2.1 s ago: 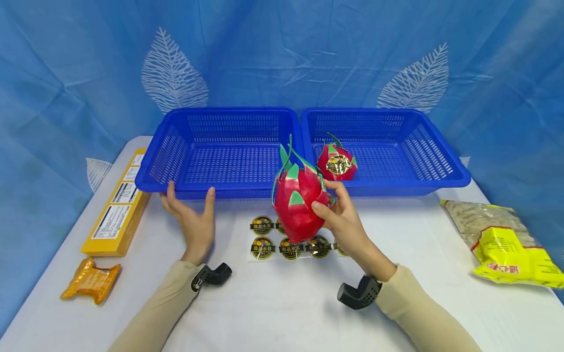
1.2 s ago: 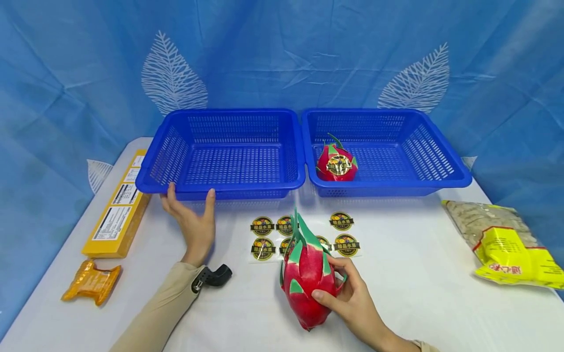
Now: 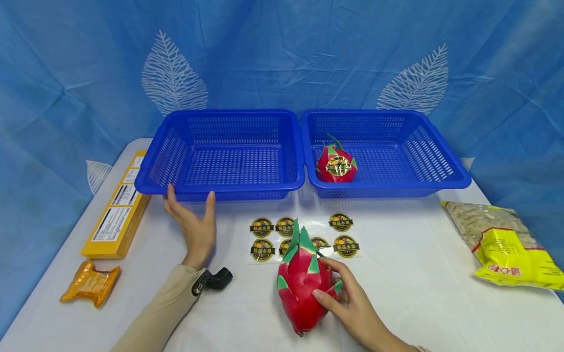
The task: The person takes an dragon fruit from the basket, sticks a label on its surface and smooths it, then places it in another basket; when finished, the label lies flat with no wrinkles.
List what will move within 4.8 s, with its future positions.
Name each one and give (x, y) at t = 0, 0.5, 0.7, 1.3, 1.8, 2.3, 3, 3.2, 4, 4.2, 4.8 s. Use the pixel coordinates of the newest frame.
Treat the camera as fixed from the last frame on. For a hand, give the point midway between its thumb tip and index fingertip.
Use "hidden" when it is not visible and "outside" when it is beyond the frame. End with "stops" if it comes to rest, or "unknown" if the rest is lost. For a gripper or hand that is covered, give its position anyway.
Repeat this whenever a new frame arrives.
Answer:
red dragon fruit: (305, 289) (292, 289) stops
round black and gold label: (341, 222) (341, 222) (341, 222) (341, 222) (341, 222) (340, 222) (341, 223) (341, 223) (339, 223) (339, 223) (331, 236)
left hand: (190, 189) (224, 204) (253, 214) (279, 237) stops
right hand: (318, 275) (331, 262) (337, 256) (354, 226) (349, 213) (346, 215) (346, 221) (344, 222) (341, 222) (338, 222) (328, 231)

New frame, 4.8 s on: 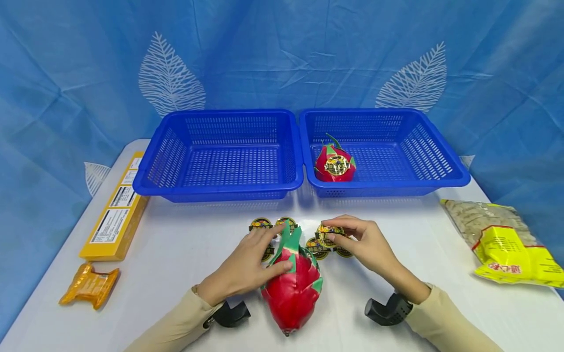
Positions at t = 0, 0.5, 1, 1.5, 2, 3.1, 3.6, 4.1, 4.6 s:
red dragon fruit: (292, 289) (294, 289) (294, 290) (294, 291) (289, 269) (261, 224) stops
round black and gold label: (330, 236) (320, 253) (316, 260) (322, 254) (337, 247) (292, 244) stops
left hand: (290, 244) (301, 262) (300, 263) (301, 264) (289, 244) (249, 211) stops
right hand: (328, 231) (319, 250) (315, 256) (323, 249) (334, 240) (286, 239) (279, 244) (280, 240) (284, 234)

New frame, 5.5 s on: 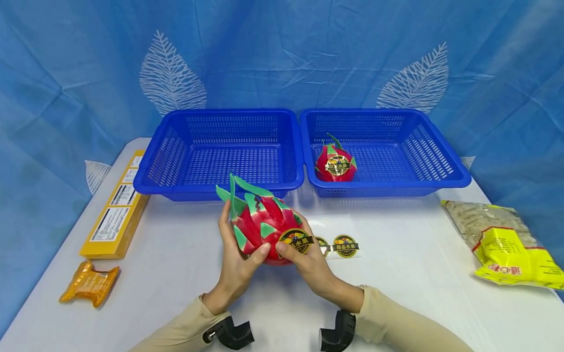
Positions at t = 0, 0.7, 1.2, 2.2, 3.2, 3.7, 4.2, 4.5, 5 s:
red dragon fruit: (267, 229) (266, 228) (265, 229) (273, 236) (278, 241) (280, 243) (283, 243) (287, 243) (302, 228)
round black and gold label: (294, 242) (287, 242) (285, 243) (293, 256) (293, 264) (296, 264) (298, 265) (302, 265) (317, 253)
left hand: (250, 220) (246, 219) (246, 218) (257, 222) (263, 226) (268, 227) (267, 226) (271, 227) (277, 229)
right hand: (282, 225) (288, 217) (291, 217) (289, 219) (285, 226) (285, 231) (286, 231) (289, 229) (306, 215)

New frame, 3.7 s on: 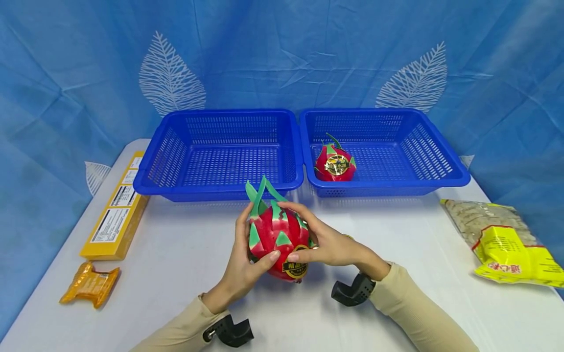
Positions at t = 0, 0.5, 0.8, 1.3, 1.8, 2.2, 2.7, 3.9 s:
red dragon fruit: (280, 242) (283, 243) (287, 242) (301, 228) (340, 195) (369, 170) (377, 141) (374, 163)
round black and gold label: (296, 263) (297, 264) (302, 265) (317, 252) (352, 218) (375, 187) (384, 152) (377, 167)
left hand: (267, 227) (267, 226) (270, 226) (277, 229) (284, 232) (305, 205) (329, 177) (328, 171)
right hand: (284, 230) (286, 231) (288, 229) (306, 214) (348, 180) (376, 151) (389, 121) (378, 149)

